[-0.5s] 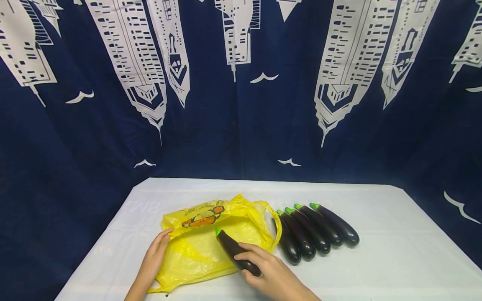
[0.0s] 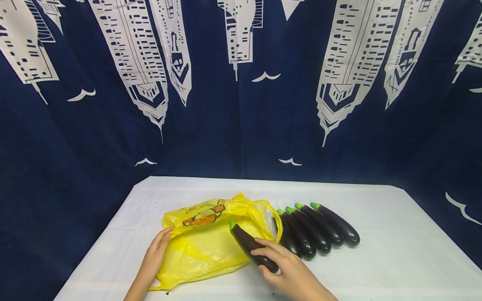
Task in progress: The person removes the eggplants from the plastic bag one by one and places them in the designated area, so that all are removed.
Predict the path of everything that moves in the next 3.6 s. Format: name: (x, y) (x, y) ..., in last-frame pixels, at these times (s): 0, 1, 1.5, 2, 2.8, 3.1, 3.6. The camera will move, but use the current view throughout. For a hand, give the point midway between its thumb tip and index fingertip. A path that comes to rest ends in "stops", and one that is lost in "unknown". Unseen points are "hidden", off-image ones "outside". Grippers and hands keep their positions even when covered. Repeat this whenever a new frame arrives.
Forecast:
dark purple eggplant: (253, 247) (286, 241) (312, 224) (332, 218) (354, 218) (355, 220) (352, 222)
right hand: (260, 260) (296, 251) (320, 233) (341, 221) (368, 217) (370, 218) (371, 223)

